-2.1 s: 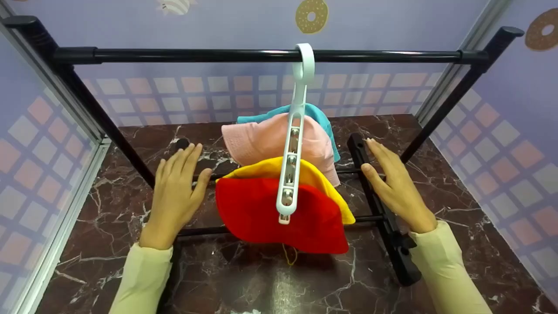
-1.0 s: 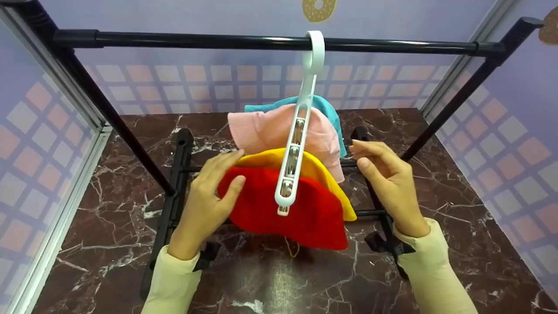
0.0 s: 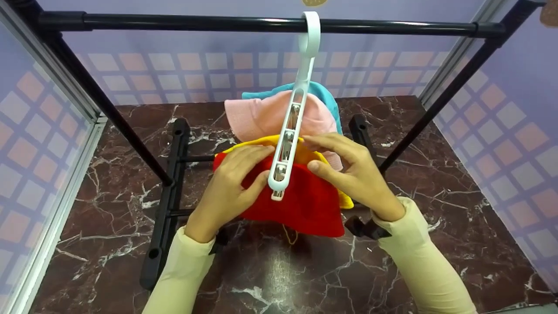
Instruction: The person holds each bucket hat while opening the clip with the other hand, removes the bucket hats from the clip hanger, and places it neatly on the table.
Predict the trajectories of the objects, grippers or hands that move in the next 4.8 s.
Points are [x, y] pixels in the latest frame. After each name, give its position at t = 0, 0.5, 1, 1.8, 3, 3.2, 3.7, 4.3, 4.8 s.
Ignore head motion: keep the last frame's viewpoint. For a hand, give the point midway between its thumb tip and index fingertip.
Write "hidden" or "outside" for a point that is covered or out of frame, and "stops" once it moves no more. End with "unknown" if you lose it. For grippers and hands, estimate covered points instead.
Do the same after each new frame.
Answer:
left hand: [270, 157] [278, 162] [284, 165] [288, 169] [290, 171] [289, 172] [289, 174] [287, 175] [284, 176]
right hand: [304, 149] [293, 152] [288, 153] [293, 151] stops

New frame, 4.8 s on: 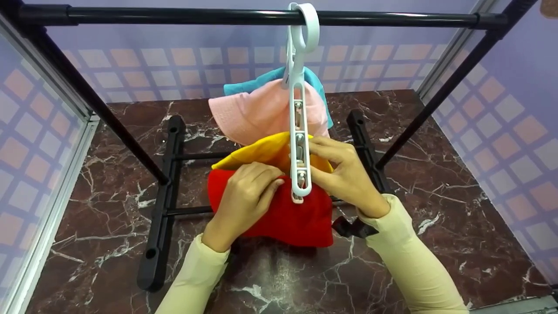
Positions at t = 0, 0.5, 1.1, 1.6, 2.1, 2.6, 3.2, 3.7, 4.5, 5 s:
red bucket hat: [276, 211] [272, 212] [270, 211] [267, 211] [262, 214] [248, 214] [229, 214] [210, 212] [176, 209] [154, 208]
left hand: [281, 174] [278, 174] [274, 174] [270, 175] [263, 179] [248, 180] [220, 177] [194, 175] [135, 174] [106, 175]
right hand: [293, 151] [293, 153] [297, 153] [295, 153] [304, 158] [316, 154] [329, 151] [335, 150] [341, 150] [345, 149]

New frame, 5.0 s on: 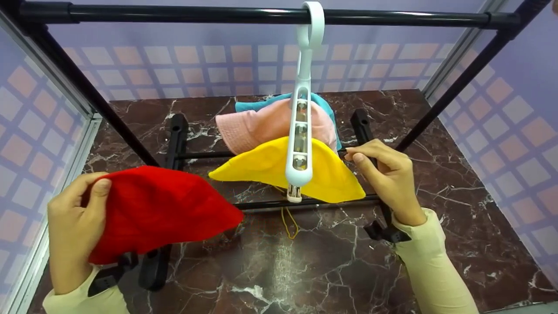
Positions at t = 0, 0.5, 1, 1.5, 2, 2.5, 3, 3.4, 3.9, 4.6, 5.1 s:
red bucket hat: [155, 208] hidden [131, 203] [116, 210] [113, 210] [111, 212] [113, 214] [114, 216] [112, 221] [114, 224] [114, 226]
left hand: [107, 175] [77, 180] [55, 184] [42, 187] [39, 191] [38, 196] [42, 200] [47, 204] [47, 210] [51, 215] [56, 217]

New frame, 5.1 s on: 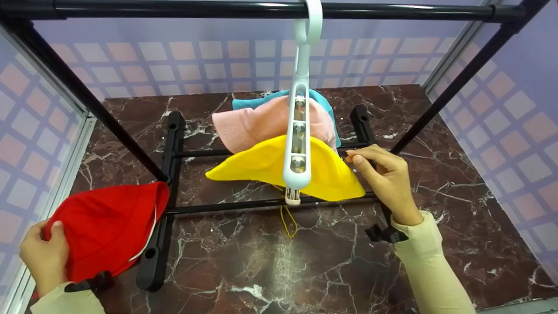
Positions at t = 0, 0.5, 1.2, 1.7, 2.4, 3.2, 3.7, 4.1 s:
red bucket hat: [105, 232] [106, 233] [94, 244] stops
left hand: [52, 217] [53, 216] [61, 215] [68, 207] [132, 200] [206, 165] [239, 149] [256, 140]
right hand: [348, 154] [348, 154] [348, 153] [350, 151] [354, 142] [344, 132] [331, 126] [318, 120]

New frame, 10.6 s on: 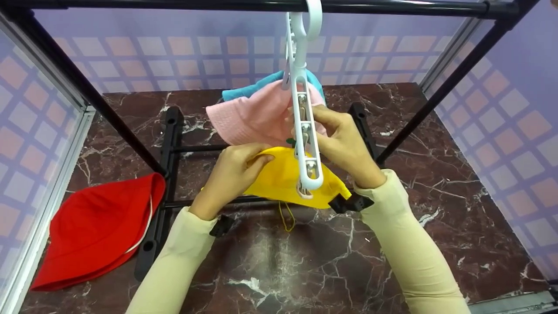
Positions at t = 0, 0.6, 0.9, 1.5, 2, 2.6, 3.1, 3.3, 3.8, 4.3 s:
yellow bucket hat: [279, 177] [277, 182] [274, 184] [266, 190] [259, 193] [247, 203] [237, 212] [234, 216] [230, 227] [229, 235]
white clip hanger: [303, 103] [305, 99] [306, 97] [308, 94] stops
left hand: [271, 151] [263, 157] [259, 159] [245, 163] [239, 167] [231, 175] [220, 185] [219, 187] [215, 194] [214, 199]
right hand: [291, 120] [293, 122] [293, 120] [297, 122] [296, 129] [303, 135] [307, 139] [310, 139] stops

